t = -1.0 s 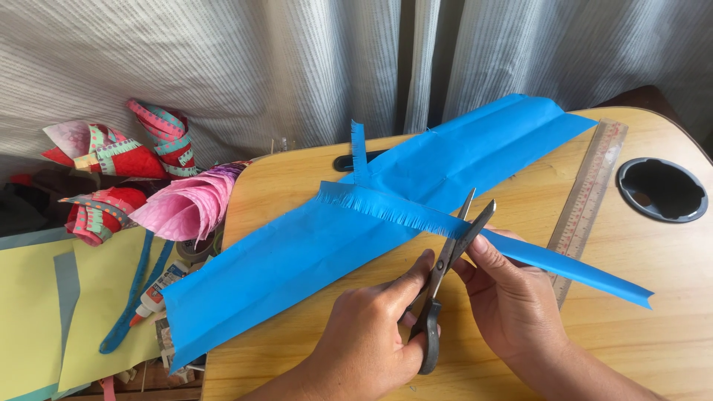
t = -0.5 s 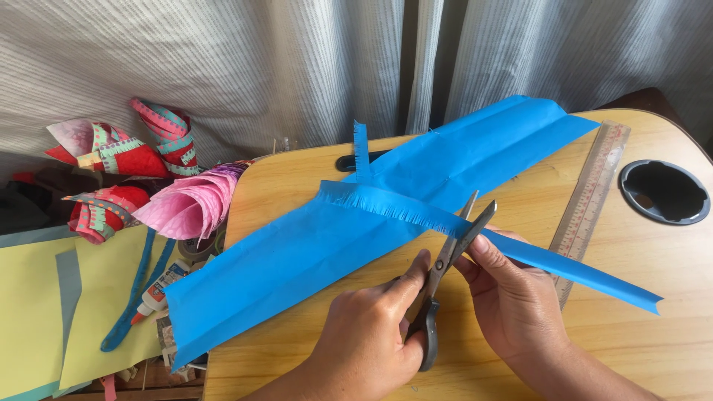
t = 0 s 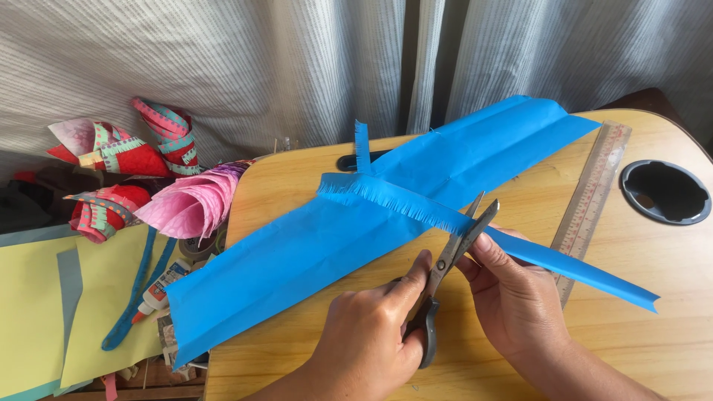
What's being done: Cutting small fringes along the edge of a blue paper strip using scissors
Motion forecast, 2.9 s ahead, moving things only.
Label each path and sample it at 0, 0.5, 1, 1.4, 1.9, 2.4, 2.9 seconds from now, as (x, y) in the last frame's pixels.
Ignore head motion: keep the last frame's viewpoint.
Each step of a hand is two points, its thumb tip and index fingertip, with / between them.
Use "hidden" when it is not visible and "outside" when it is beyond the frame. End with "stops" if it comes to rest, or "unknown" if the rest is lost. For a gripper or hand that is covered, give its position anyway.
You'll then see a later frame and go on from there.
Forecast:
left hand: (411, 325)/(426, 250) (417, 322)/(426, 250) (409, 329)/(436, 256) (414, 329)/(438, 259) (415, 326)/(434, 257) (411, 324)/(426, 252) (411, 328)/(435, 260)

